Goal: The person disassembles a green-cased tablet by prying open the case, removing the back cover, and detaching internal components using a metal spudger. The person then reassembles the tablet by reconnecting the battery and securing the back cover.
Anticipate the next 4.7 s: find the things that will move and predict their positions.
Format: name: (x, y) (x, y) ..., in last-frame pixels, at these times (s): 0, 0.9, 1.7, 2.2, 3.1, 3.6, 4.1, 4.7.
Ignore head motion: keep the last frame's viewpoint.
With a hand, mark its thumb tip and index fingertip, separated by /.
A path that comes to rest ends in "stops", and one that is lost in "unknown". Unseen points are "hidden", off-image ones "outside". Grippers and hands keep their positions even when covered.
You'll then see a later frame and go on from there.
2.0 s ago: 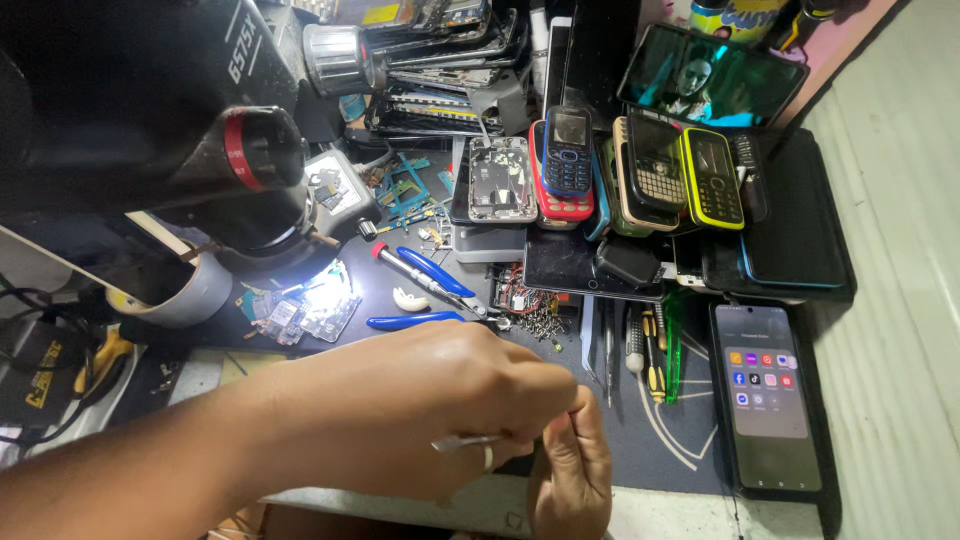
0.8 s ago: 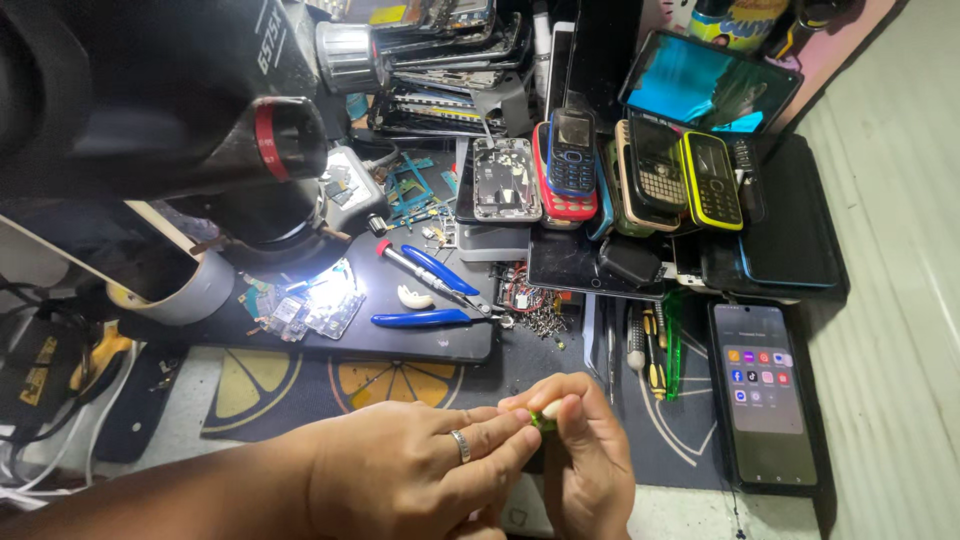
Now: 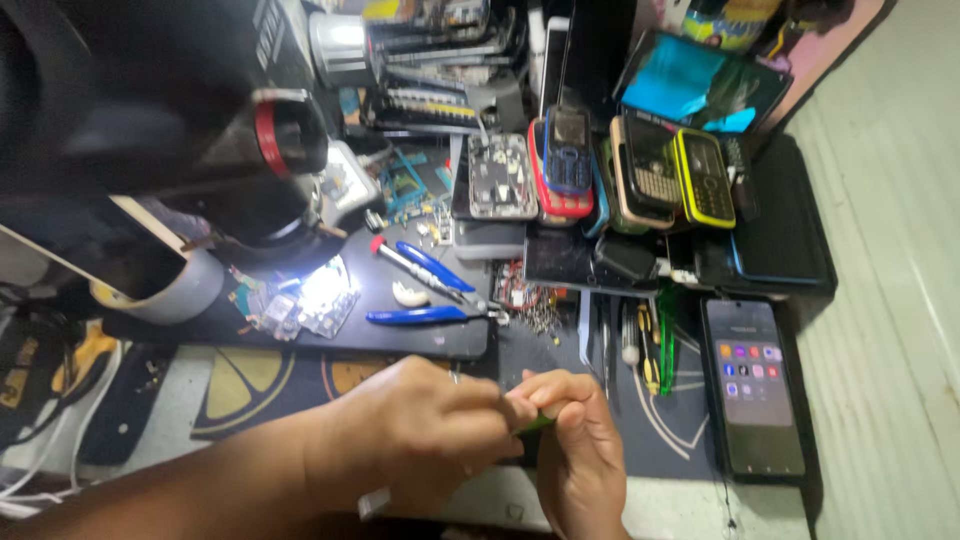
green-cased tablet: (535, 424) (529, 427) (545, 421) (544, 411) (545, 403) (542, 426) (549, 414) (412, 448)
metal spudger: (375, 501) (381, 488) (439, 432) (474, 397) (479, 512) (470, 483) (475, 463) (370, 447)
white corner bumper: hidden (557, 418) (574, 424) (565, 408) (561, 392) (578, 385) (572, 359) (562, 362)
left hand: (485, 472)/(501, 459) (463, 464)/(499, 440) (511, 524)/(514, 455) (530, 405)/(500, 400) (504, 469)/(521, 446) (501, 477)/(531, 436) (521, 456)/(504, 433) (526, 514)/(521, 492)
right hand: (576, 409)/(540, 406) (537, 425)/(543, 402) (558, 434)/(571, 414) (552, 425)/(565, 401) (564, 403)/(561, 385) (591, 365)/(568, 357) (587, 362)/(570, 341) (577, 368)/(568, 342)

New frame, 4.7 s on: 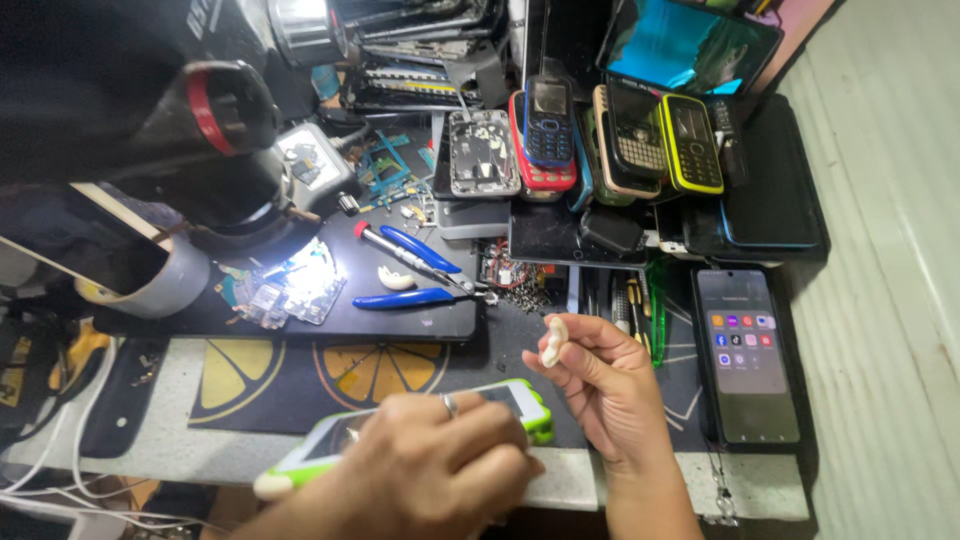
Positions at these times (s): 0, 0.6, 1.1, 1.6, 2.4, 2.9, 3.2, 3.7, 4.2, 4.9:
green-cased tablet: (398, 435) (425, 438) (394, 443) (430, 470) (520, 408) (514, 402) (509, 393) (497, 404) (522, 409) (516, 396)
metal spudger: (354, 435) hidden hidden outside (265, 521) (299, 460) (279, 412) hidden hidden hidden
white corner bumper: (554, 342) (396, 263) stops
left hand: (514, 495)/(507, 475) (528, 478)/(525, 475) (493, 507)/(479, 492) outside/(495, 535) (400, 494)/(365, 486) (388, 474)/(361, 449) (338, 418)/(330, 404) outside (362, 535)/(355, 497) (401, 503)/(409, 462)
right hand: (570, 347)/(560, 321) (396, 265)/(401, 250) (527, 478)/(536, 429) (538, 464)/(560, 435) (546, 415)/(617, 350) (519, 440)/(560, 429) (524, 435)/(565, 428) (563, 487)/(574, 478) (590, 507)/(597, 493) (585, 480)/(584, 468)

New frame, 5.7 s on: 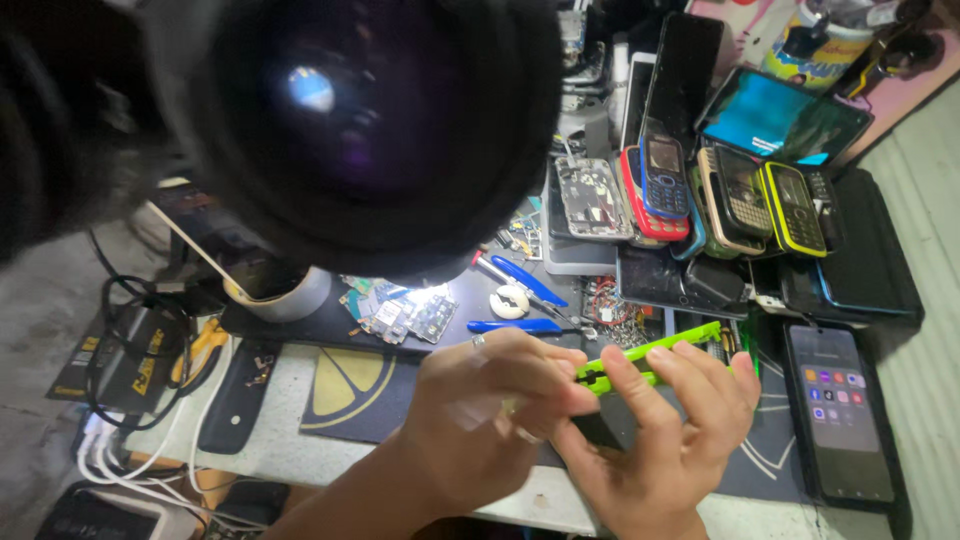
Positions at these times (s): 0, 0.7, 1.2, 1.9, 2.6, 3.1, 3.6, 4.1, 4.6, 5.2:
green-cased tablet: (638, 369) (626, 376) (697, 370) (714, 362) (660, 386) (613, 403) (638, 408) (631, 412) (642, 452) (624, 458)
metal spudger: (502, 417) (428, 377) (511, 395) (559, 357) (502, 326) (477, 313) (502, 335) (490, 336) (489, 339) (454, 420)
left hand: (568, 399)/(567, 400) (510, 383)/(487, 362) (603, 394)/(572, 373) (614, 364)/(594, 354) (547, 416)/(536, 383) (511, 338)/(520, 335) (528, 346)/(542, 350) (518, 357)/(533, 359) (510, 351)/(536, 366) (502, 405)/(482, 405)
right hand: (557, 389)/(613, 359) (572, 394)/(660, 363) (657, 386)/(780, 352) (727, 371)/(827, 338) (742, 379)/(794, 356) (731, 420)/(731, 384) (772, 438)/(764, 403) (746, 449)/(747, 404) (780, 482)/(786, 471) (740, 451)/(740, 447)

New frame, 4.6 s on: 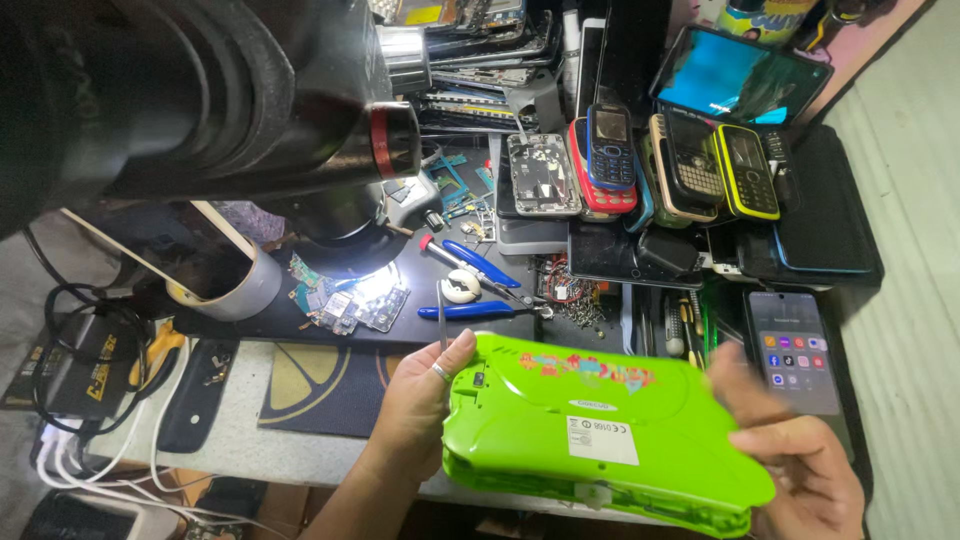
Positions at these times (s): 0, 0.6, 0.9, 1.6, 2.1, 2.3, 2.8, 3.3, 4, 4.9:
green-cased tablet: (600, 430) (581, 438) (593, 448) (580, 463) (573, 463) (574, 463) (569, 464) (599, 457) (586, 458) (560, 468)
metal spudger: (442, 322) (400, 409) (514, 444) (524, 430) (527, 414) (528, 407) (521, 373) (550, 467) (576, 440) (591, 407)
left hand: (464, 334)/(493, 348) (450, 390)/(432, 391) (519, 464)/(513, 426) (497, 429)/(500, 404) (492, 408)/(500, 386) (500, 402)/(497, 383) (491, 383)/(496, 374) (516, 450)/(529, 404) (543, 407)/(532, 402) (554, 378)/(546, 371)
right hand: (741, 454)/(747, 442) (703, 423)/(705, 419) (713, 441)/(719, 417) (606, 514)/(602, 513) (610, 534)/(604, 518) (611, 536)/(603, 520) (595, 534)/(590, 534) (574, 499)/(601, 489) (571, 515)/(575, 486) (564, 534)/(557, 521)

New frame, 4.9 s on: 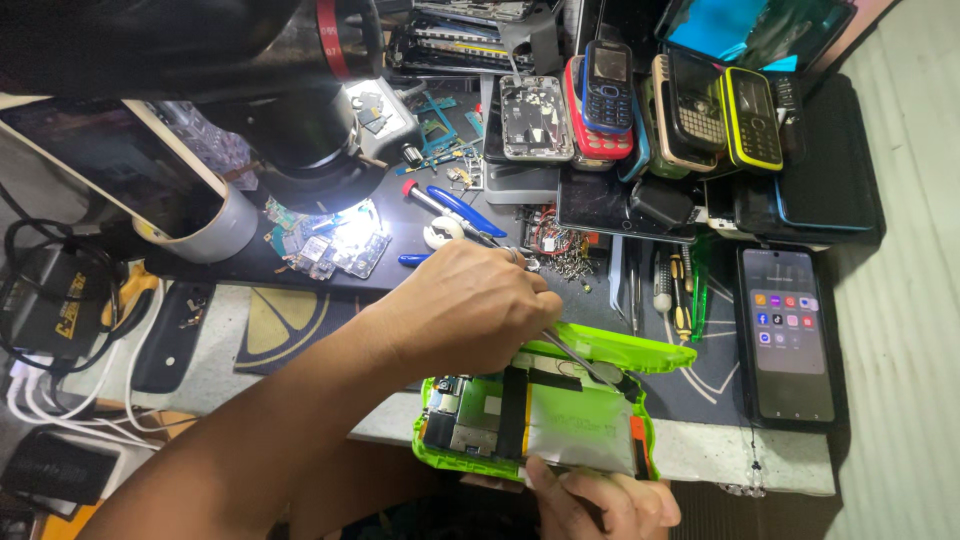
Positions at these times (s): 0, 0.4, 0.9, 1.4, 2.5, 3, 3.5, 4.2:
metal spudger: (570, 354) (567, 348) (564, 349) (564, 349) (576, 321) (576, 292) (568, 281) (574, 323)
left hand: (534, 325)/(525, 318) (535, 326)/(520, 319) (524, 322)/(514, 319) (529, 325)/(516, 319) (537, 309)/(528, 294) (536, 283)/(529, 268) (553, 283)/(521, 242) (553, 305)/(517, 275)
right hand: (541, 480)/(533, 466) (541, 482)/(530, 471) (529, 487)/(525, 473) (526, 486)/(524, 475) (520, 482)/(519, 477) (519, 472)/(519, 474) (521, 481)/(517, 475) (517, 483)/(519, 479)

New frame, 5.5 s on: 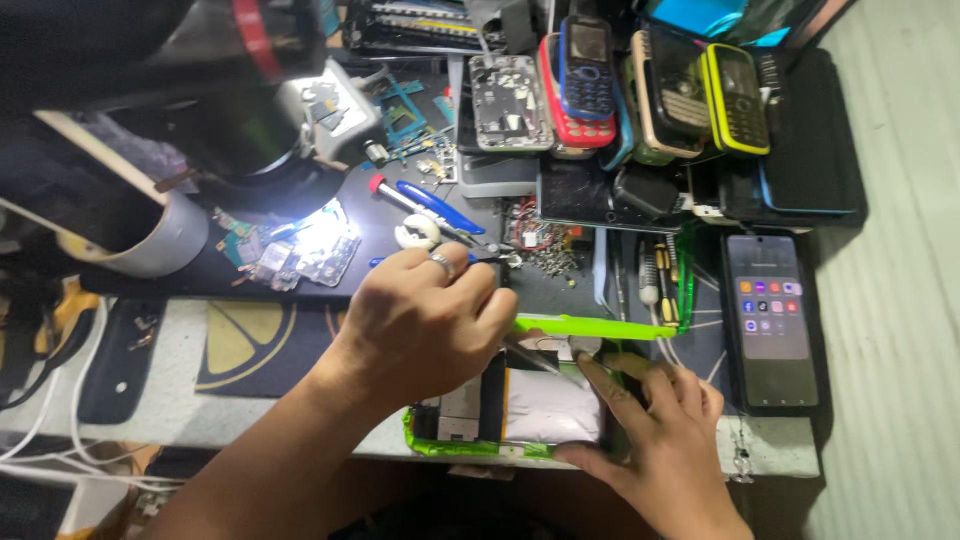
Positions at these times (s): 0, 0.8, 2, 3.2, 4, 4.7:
metal spudger: (540, 364) hidden (509, 473) (515, 448) (442, 476) (421, 454)
left hand: (503, 311)/(469, 323) (420, 513)/(415, 418) (512, 451)/(533, 418) (521, 445)/(543, 414) (467, 429)/(490, 392) (453, 416)/(477, 397)
right hand: (564, 457)/(587, 368) (565, 450)/(572, 368) (592, 383)/(595, 349) stops

